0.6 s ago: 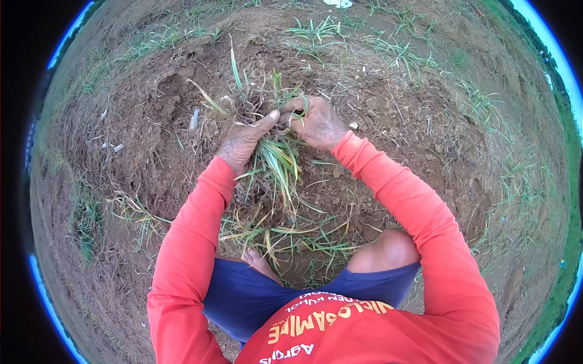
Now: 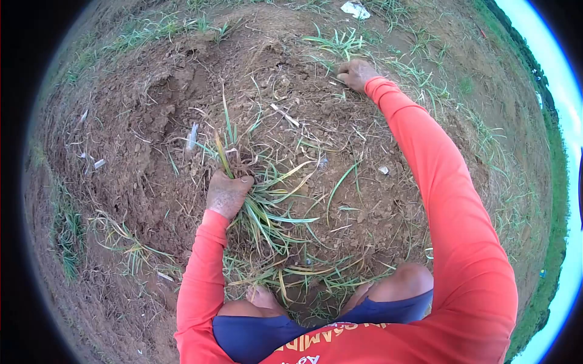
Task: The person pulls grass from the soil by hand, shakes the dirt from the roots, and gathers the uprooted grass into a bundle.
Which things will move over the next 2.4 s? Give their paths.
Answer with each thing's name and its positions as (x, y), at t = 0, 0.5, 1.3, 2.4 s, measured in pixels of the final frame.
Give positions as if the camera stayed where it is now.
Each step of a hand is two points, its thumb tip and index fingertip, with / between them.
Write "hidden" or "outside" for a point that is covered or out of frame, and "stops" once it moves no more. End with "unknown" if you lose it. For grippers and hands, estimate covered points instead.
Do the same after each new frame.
small grass tuft: (330, 66) (339, 62) (410, 51) hidden
right hand: (342, 74)/(339, 68) (343, 65)/(346, 62) (401, 63)/(397, 64) unknown

